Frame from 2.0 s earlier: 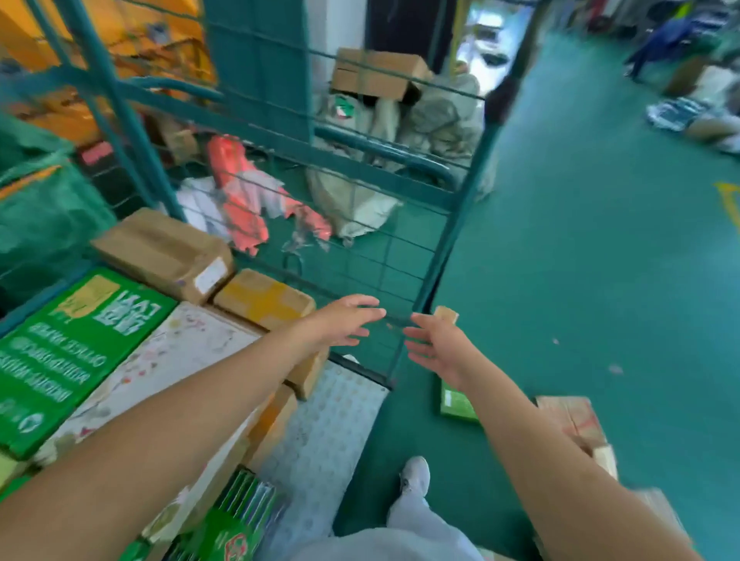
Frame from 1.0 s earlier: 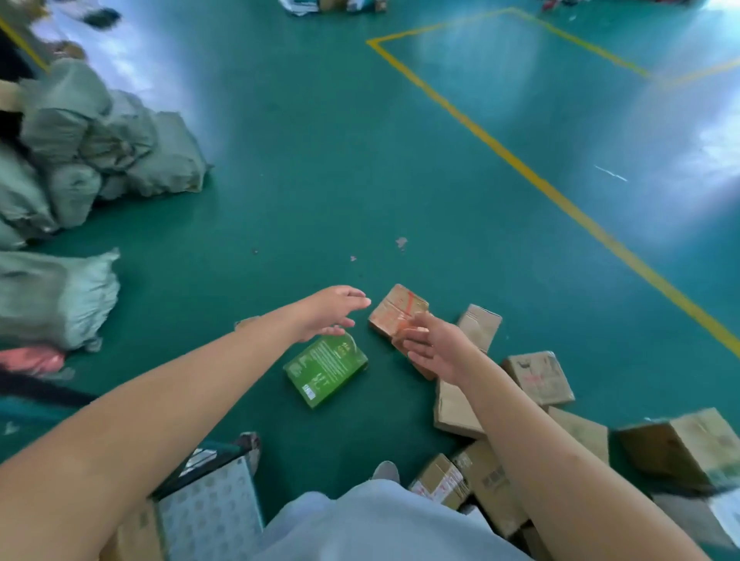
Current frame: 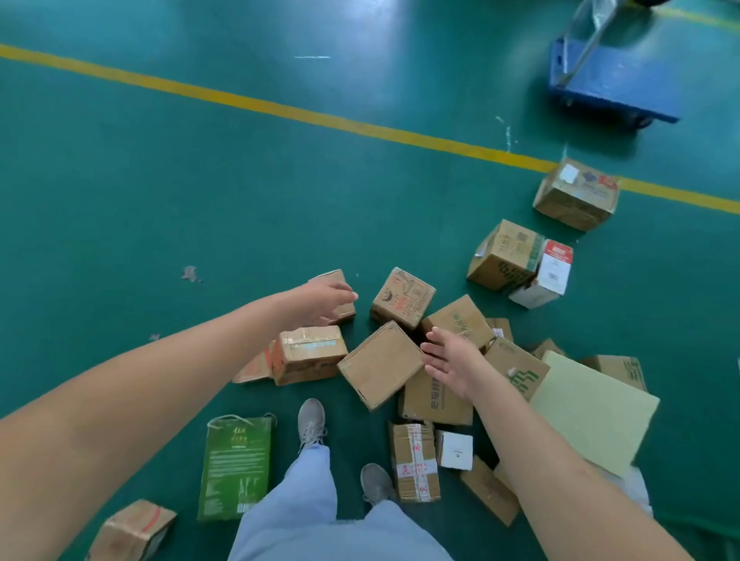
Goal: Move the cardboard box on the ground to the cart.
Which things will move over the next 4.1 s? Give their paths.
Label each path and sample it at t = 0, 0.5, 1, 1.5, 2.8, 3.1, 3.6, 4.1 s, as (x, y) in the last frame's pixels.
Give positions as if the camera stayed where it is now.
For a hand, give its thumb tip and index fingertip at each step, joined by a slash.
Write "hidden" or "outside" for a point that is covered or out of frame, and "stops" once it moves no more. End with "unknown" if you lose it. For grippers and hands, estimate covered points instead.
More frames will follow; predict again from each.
plain brown taped cardboard box: (380, 364) (380, 364) (380, 364) (380, 364) (363, 295) (307, 279) (193, 376) outside
left hand: (355, 297)/(352, 295) (380, 291)/(376, 291) (392, 322)/(387, 322) (374, 350)/(370, 342) (329, 281)/(325, 282) (256, 272)/(254, 288) (109, 464)/(143, 465) outside
right hand: (432, 334)/(425, 339) (441, 341)/(436, 349) (436, 369)/(433, 375) (401, 386)/(399, 390) (393, 290)/(390, 300) (344, 255)/(337, 278) (208, 348)/(231, 362) outside

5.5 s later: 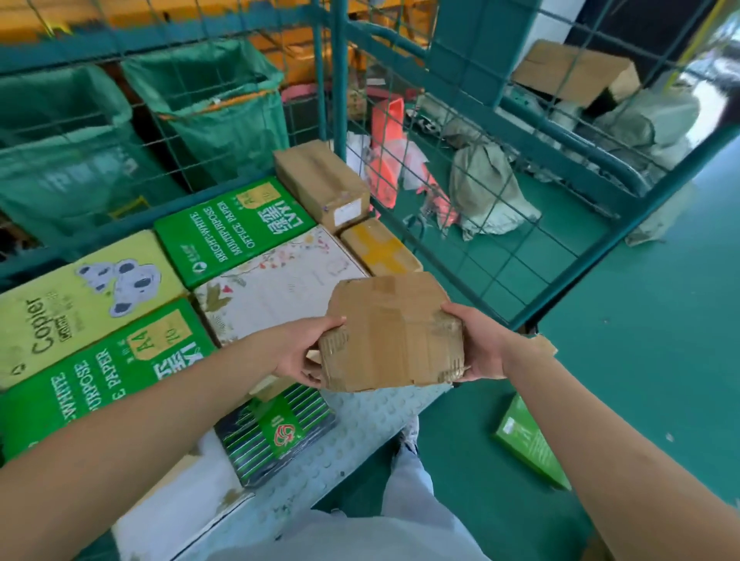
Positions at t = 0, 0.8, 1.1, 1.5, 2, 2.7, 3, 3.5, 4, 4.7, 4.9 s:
plain brown taped cardboard box: (391, 332) (383, 228) (380, 230) (379, 234) (380, 238) (377, 239) (377, 238) (381, 237) (381, 237) hidden hidden
left hand: (348, 322)/(343, 344) (371, 257)/(372, 261) (373, 261)/(371, 261) (376, 265)/(366, 263) (382, 266)/(366, 262) (380, 262)/(357, 246) (386, 263)/(366, 252) (342, 267)/(321, 259) (153, 463)/(141, 460) outside outside
right hand: (439, 308)/(430, 333) (413, 223)/(421, 212) (415, 227)/(420, 211) (420, 232)/(424, 223) (419, 244)/(419, 233) (399, 250)/(411, 226) (402, 253)/(413, 230) (376, 246)/(376, 252) (203, 415)/(210, 422) outside outside

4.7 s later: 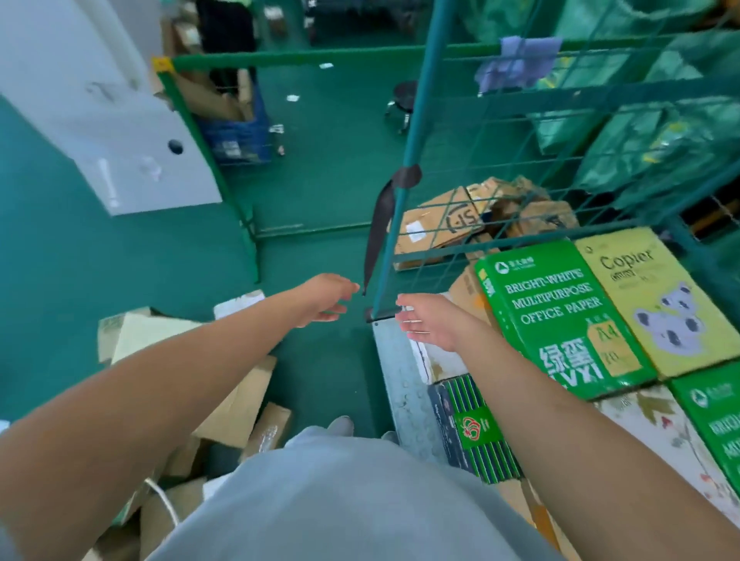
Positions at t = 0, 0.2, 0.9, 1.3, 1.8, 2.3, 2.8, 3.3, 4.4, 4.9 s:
flat pale yellow box: (148, 335) (148, 335) (148, 335) (148, 335) (148, 335) (148, 335) (148, 335) (158, 365) (49, 377) outside
left hand: (357, 286)/(354, 290) (335, 300)/(332, 302) (238, 368)/(241, 367) (148, 413)/(156, 411) (57, 394)/(65, 399) (63, 379)/(73, 386) (143, 399)/(148, 404) (175, 410)/(170, 431) (10, 460)/(7, 460) outside
right hand: (397, 299)/(397, 307) (383, 307)/(383, 314) (298, 325)/(301, 331) (215, 342)/(223, 347) (145, 322)/(158, 329) (133, 300)/(145, 304) (181, 325)/(189, 326) (188, 336)/(199, 322) (87, 315)/(116, 319) outside

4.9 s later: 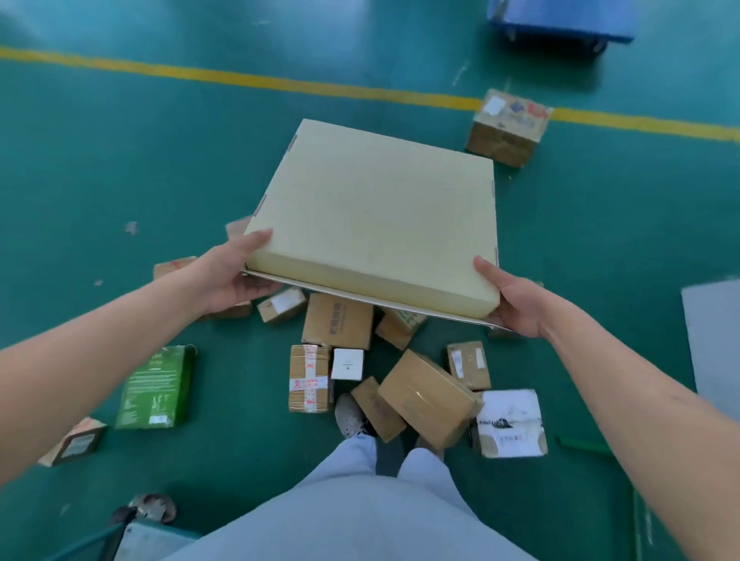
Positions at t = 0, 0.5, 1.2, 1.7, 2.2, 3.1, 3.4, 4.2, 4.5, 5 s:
flat pale yellow box: (379, 217) (224, 339) outside outside hidden hidden hidden outside outside outside
left hand: (274, 236)/(271, 247) (108, 464)/(117, 471) outside outside unknown
right hand: (474, 262)/(461, 280) (393, 270)/(384, 296) (49, 560)/(112, 530) outside outside outside unknown

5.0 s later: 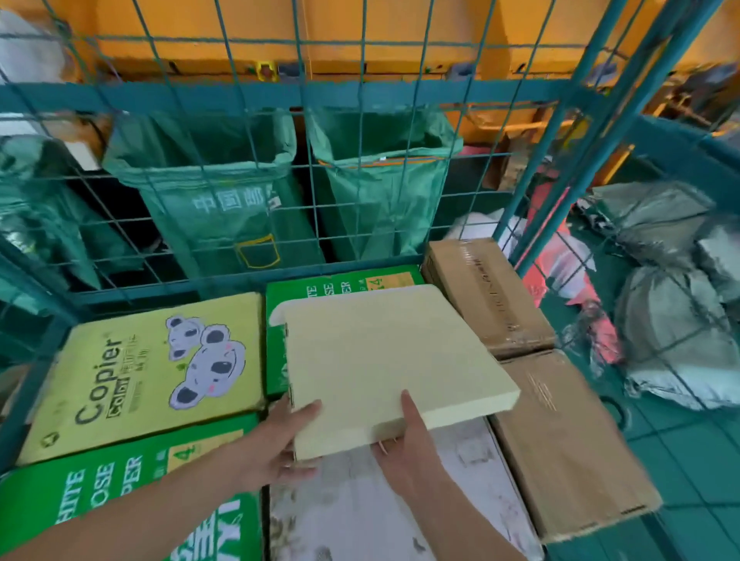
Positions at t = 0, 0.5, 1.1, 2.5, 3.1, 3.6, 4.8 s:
flat pale yellow box: (387, 364) (371, 317) (370, 317) (377, 334) (377, 334) hidden hidden
left hand: (323, 408)/(309, 402) (312, 356)/(296, 359) (332, 389)/(296, 355) outside unknown
right hand: (393, 395)/(387, 400) (412, 361)/(401, 375) (404, 362)/(398, 375) outside unknown

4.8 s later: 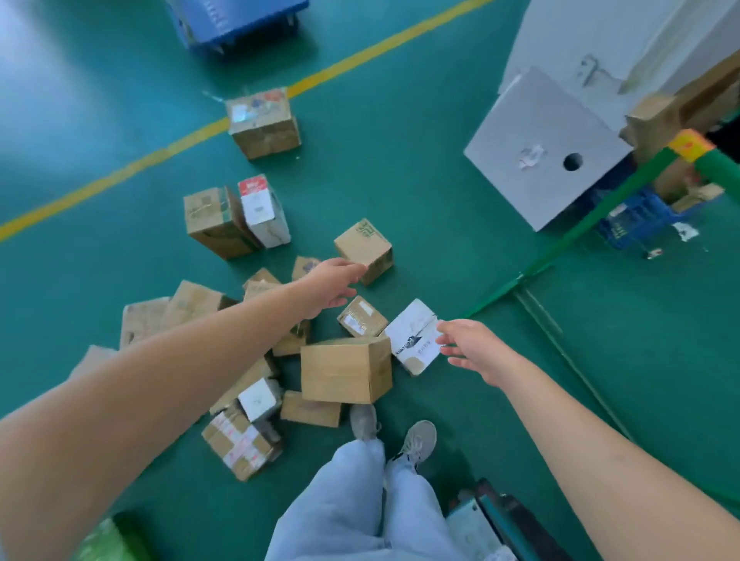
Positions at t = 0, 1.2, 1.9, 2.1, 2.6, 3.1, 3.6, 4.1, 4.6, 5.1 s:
brown cardboard box with green print: (346, 370) (350, 372) (344, 364) (331, 351) (247, 322) (112, 440) outside outside outside outside
left hand: (367, 265)/(361, 271) (306, 352)/(294, 361) (299, 344)/(293, 354) (276, 337)/(266, 348) (152, 379)/(114, 374) outside outside unknown
right hand: (439, 326)/(437, 333) (362, 366)/(372, 361) (350, 366)/(375, 359) (336, 349)/(362, 342) (260, 304)/(288, 282) (102, 405)/(137, 350) outside outside unknown

